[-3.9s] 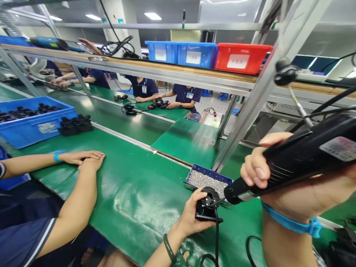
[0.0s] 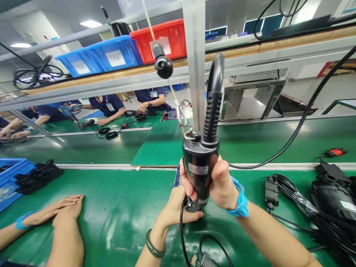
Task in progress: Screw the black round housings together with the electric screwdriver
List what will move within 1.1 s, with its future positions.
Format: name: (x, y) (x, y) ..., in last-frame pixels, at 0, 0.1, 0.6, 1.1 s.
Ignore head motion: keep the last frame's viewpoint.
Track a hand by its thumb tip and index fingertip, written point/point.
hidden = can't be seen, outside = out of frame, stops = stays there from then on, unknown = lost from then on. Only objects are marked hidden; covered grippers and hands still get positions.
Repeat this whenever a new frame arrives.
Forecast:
black electric screwdriver: (200, 165) (202, 164) (216, 153) (194, 143)
black round pump housing with cable: (193, 204) (193, 205) (192, 205) (191, 233)
left hand: (200, 213)/(195, 198) (200, 214)/(195, 198) (201, 212)/(193, 182) (170, 210)/(165, 191)
right hand: (229, 165)/(188, 180) (229, 168)/(187, 183) (227, 134)/(210, 138) (205, 211)/(196, 208)

